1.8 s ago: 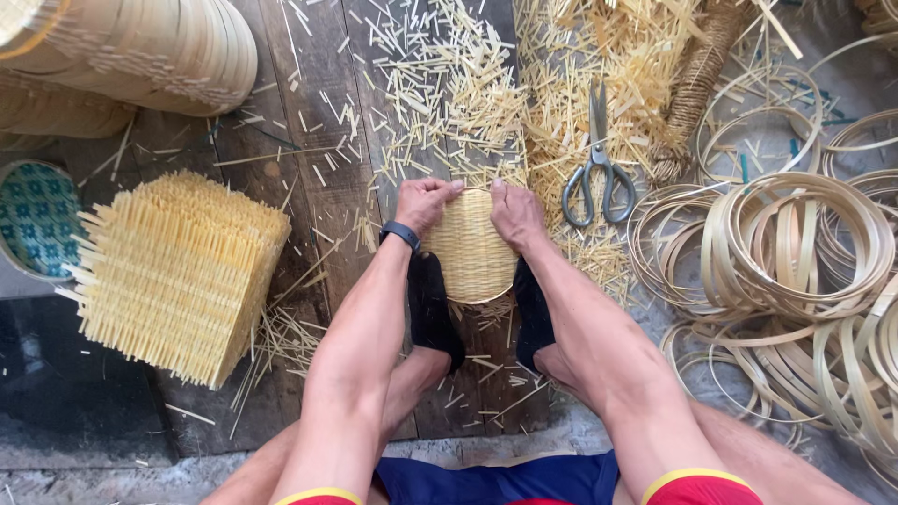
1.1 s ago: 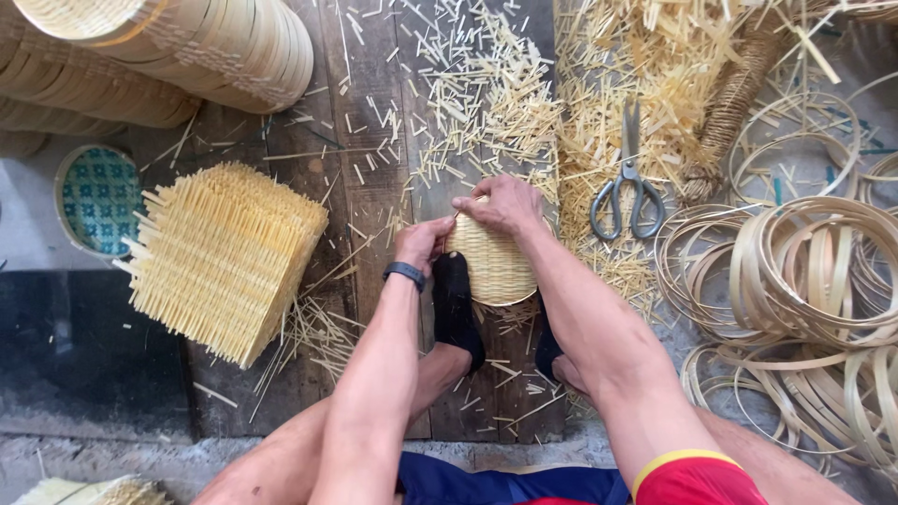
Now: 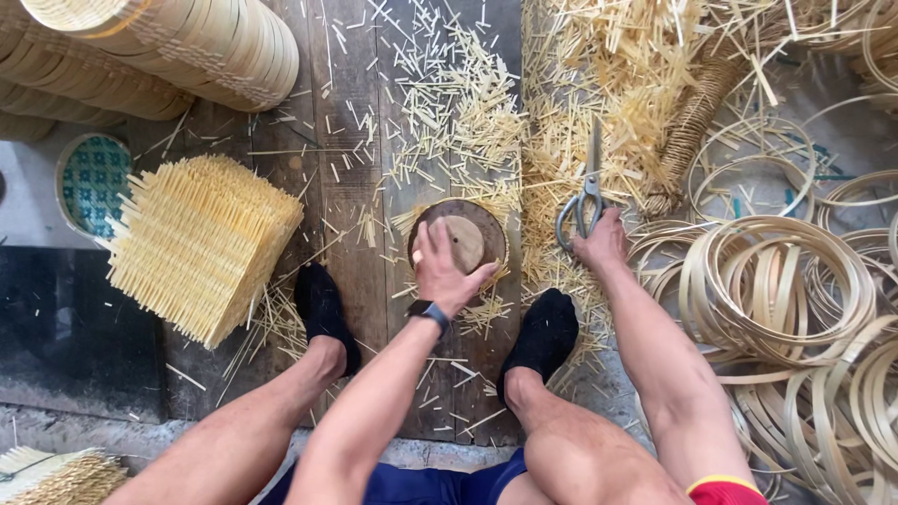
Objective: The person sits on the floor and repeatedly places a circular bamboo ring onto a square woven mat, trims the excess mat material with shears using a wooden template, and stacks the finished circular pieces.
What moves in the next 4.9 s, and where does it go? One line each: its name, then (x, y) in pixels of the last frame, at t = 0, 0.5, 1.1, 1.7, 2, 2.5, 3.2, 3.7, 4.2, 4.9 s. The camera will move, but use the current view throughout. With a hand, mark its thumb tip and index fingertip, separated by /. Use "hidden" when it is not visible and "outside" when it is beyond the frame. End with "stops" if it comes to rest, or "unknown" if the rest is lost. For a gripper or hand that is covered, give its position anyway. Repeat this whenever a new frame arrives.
large metal shears: (591, 187) (587, 248) (549, 236) (540, 234) (542, 233) (544, 232) (546, 233) (541, 230) (542, 234) (552, 233)
round wooden template with knob: (457, 244) (472, 247) (469, 250) (476, 256) (465, 246) (477, 256) (472, 256) (474, 253) (478, 257) (469, 257)
round woven bamboo tray: (457, 248) (472, 248) (469, 251) (476, 256) (465, 248) (477, 256) (472, 256) (474, 253) (478, 257) (469, 257)
left hand: (486, 263)/(434, 219) (483, 280)/(493, 220) (487, 283)/(474, 221) (487, 291)/(487, 227) (494, 276)/(471, 220) (482, 295)/(493, 237) (483, 293)/(481, 226) (493, 288)/(476, 223) stops
right hand: (572, 238)/(606, 216) (572, 266)/(597, 269) (566, 253)/(588, 240) (562, 250)/(577, 240) (554, 254)/(580, 239) (563, 250)/(583, 240) (567, 248)/(592, 238) (559, 253)/(583, 237) (562, 253)/(582, 240) (565, 257)/(590, 242)

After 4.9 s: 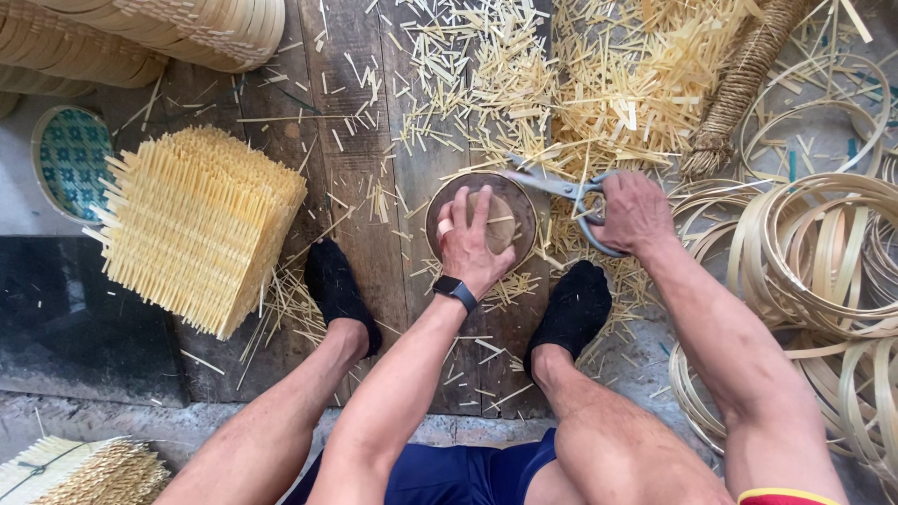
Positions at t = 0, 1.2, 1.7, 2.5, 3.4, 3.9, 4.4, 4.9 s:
large metal shears: (574, 192) (617, 150) stops
round wooden template with knob: (481, 224) (488, 228) (510, 236) (502, 229) (524, 216) (571, 225) (585, 234) (515, 223)
round woven bamboo tray: (481, 224) (488, 228) (510, 235) (502, 232) (500, 206) (465, 211) (445, 203) outside
left hand: (510, 257)/(493, 189) (472, 178)/(464, 174) (518, 179)/(511, 175) (452, 228)/(456, 229) (501, 226)/(488, 197) (413, 176)/(420, 212) (473, 248)/(480, 233) outside
right hand: (588, 217)/(616, 200) (599, 201)/(628, 177) (552, 218)/(558, 220) (555, 236)/(552, 238) (509, 234)/(551, 202) (598, 239)/(568, 211) (629, 246)/(592, 226) (554, 234)/(530, 238)

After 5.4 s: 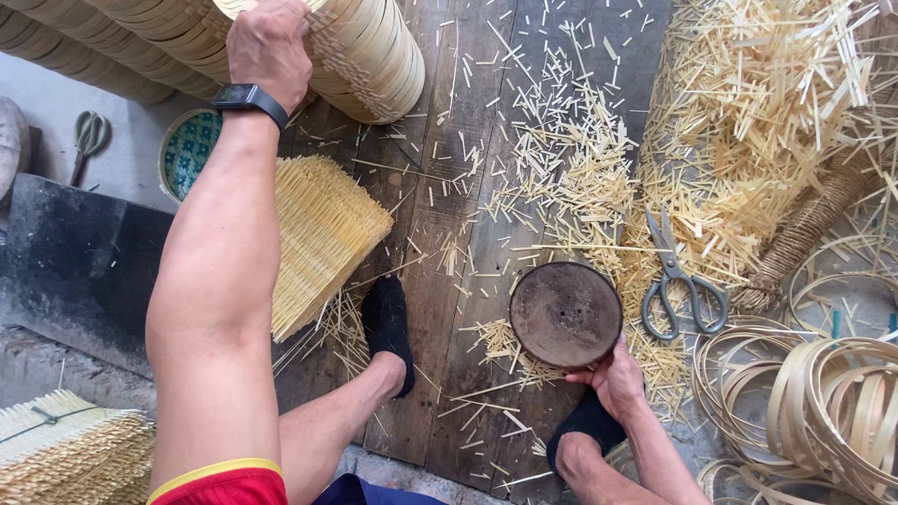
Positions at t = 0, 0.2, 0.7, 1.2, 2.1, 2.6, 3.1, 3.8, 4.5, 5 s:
round wooden template with knob: (565, 316) (565, 315) (566, 315) (555, 299) hidden hidden hidden hidden hidden hidden
square woven bamboo mat: (309, 245) (309, 245) (309, 245) (279, 248) (548, 297) (553, 297) (559, 295) (565, 315) stops
thin bamboo ring: hidden hidden hidden hidden hidden hidden hidden outside (626, 377) (582, 342)
left hand: (294, 19)/(302, 21) (293, 13)/(302, 6) (297, 21)/(308, 11) (362, 264)/(306, 196) (528, 350)/(551, 332) (499, 288)/(489, 273) (502, 287)/(490, 267) (547, 292)/(535, 266) (558, 289)/(547, 317) (519, 263)/(515, 290)
right hand: (622, 334)/(588, 331) (622, 333)/(587, 329) (624, 333)/(588, 328) (578, 335)/(558, 343) (625, 317)/(600, 312) (591, 316)/(597, 307) (597, 312)/(622, 303) (888, 454)/outside (730, 339)/(718, 388) (692, 314)/(680, 352)

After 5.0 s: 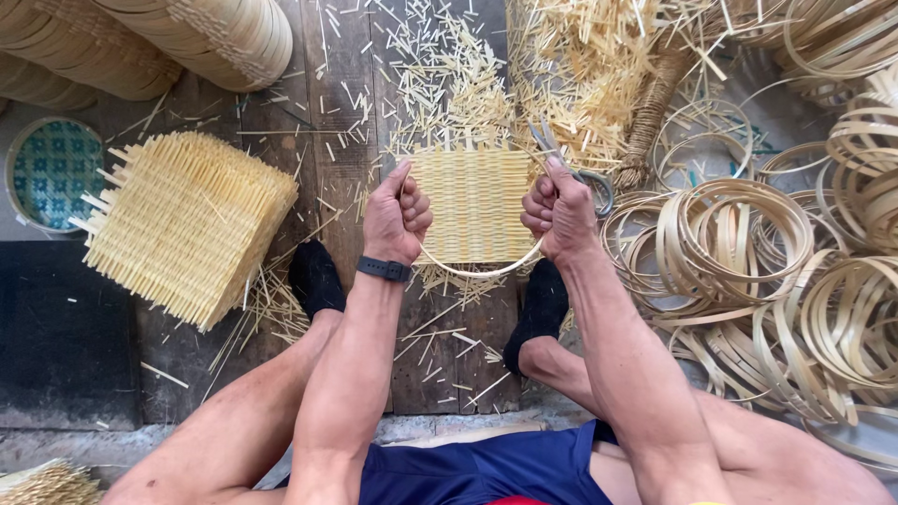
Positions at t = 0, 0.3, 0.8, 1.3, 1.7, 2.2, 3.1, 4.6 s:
square woven bamboo mat: (470, 205) (470, 205) (470, 205) (470, 205) (470, 205) (449, 199) (463, 194) (451, 192)
thin bamboo ring: (477, 210) (467, 197) (450, 201) (451, 205) (453, 207) (452, 205) (461, 205) (449, 208)
left hand: (403, 158)/(407, 184) (408, 177)/(405, 171) (401, 200)/(395, 192) (400, 204)/(396, 197) (401, 206)/(398, 198) (422, 169)/(417, 153) (448, 147)/(451, 148) (409, 166)/(396, 155)
right hand: (553, 155)/(553, 189) (527, 184)/(533, 174) (501, 191)/(502, 183) (500, 197)/(504, 190) (501, 200)/(507, 192) (481, 223)/(488, 240) (457, 254)/(456, 270) (419, 158)/(439, 164)

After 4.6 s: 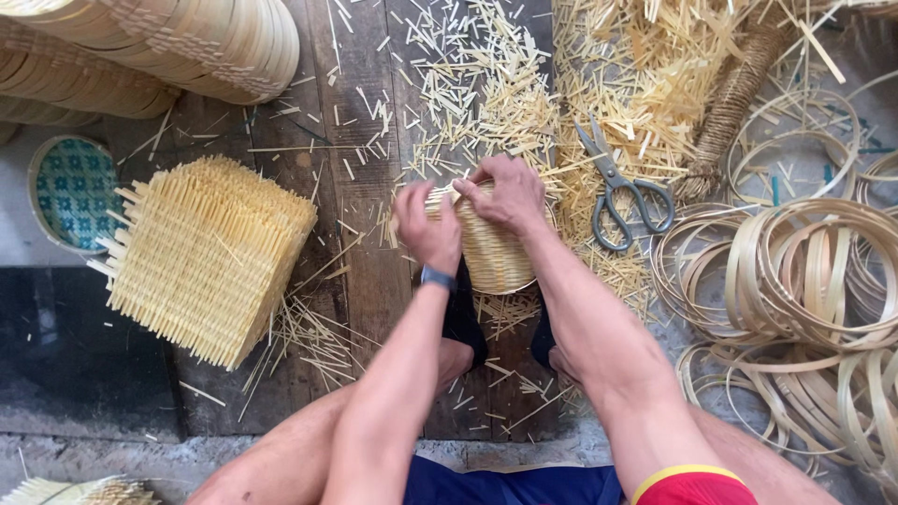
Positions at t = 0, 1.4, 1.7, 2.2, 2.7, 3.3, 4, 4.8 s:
large metal shears: (615, 181) (600, 195) (606, 222) (566, 229) (561, 223) (568, 228) (567, 227) (551, 228)
square woven bamboo mat: (491, 241) (487, 255) (491, 245) (491, 246) (494, 249) (487, 255) (483, 256) (483, 261)
thin bamboo ring: (491, 241) hidden hidden (490, 246) (494, 247) (489, 254) (488, 253) (488, 262)
left hand: (446, 194)/(432, 183) (465, 288)/(462, 265) (515, 265)/(482, 208) (519, 270)/(478, 213) (504, 279)/(495, 217) (509, 280)/(478, 219) (505, 293)/(507, 227) (502, 297)/(499, 228)
right hand: (457, 188)/(479, 191) (601, 239)/(629, 212) (599, 260)/(619, 253) (570, 257)/(602, 230) (577, 243)/(603, 225) (582, 237)/(600, 226) (585, 236)/(602, 227) (584, 230)/(591, 225)

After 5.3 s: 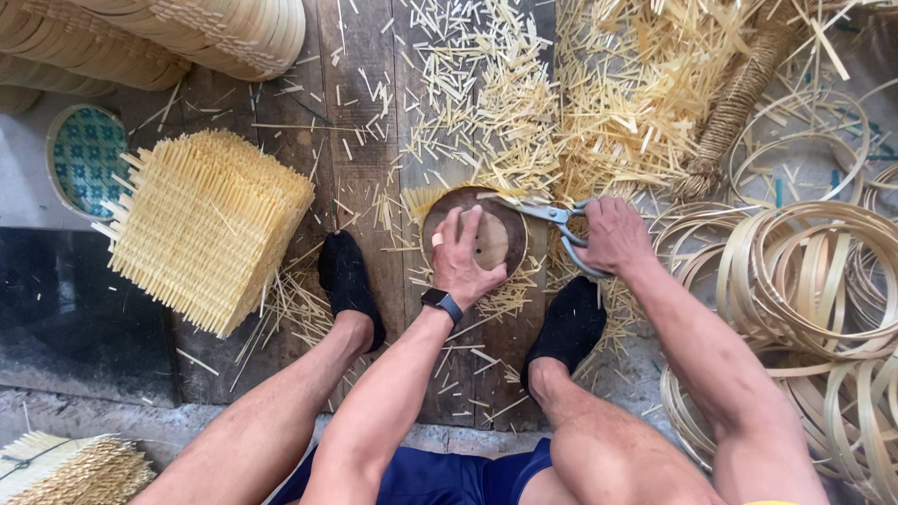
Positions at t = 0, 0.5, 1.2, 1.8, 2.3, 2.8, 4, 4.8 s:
large metal shears: (558, 216) (563, 214) (564, 213) (606, 187) (623, 176) stops
round wooden template with knob: (474, 236) (481, 239) (479, 238) (484, 237) (506, 253) (505, 255) (501, 236) (553, 249)
square woven bamboo mat: (474, 233) (481, 237) (479, 238) (484, 237) (506, 251) (505, 253) (501, 236) (465, 222)
thin bamboo ring: (474, 236) (481, 239) (479, 238) (484, 237) (506, 251) (505, 253) (501, 236) (465, 222)
left hand: (501, 266)/(478, 206) (497, 279)/(492, 215) (498, 279)/(488, 213) (500, 278)/(504, 216) (498, 206)/(490, 195) (481, 199)/(476, 190) (468, 261)/(468, 264) (415, 185)/(428, 200)
right hand: (569, 236)/(595, 223) (583, 229)/(601, 216) (582, 226)/(600, 215) (602, 213)/(629, 215) (547, 240)/(556, 233) (551, 246)/(561, 241) (539, 262)/(544, 266) (584, 261)/(567, 222)

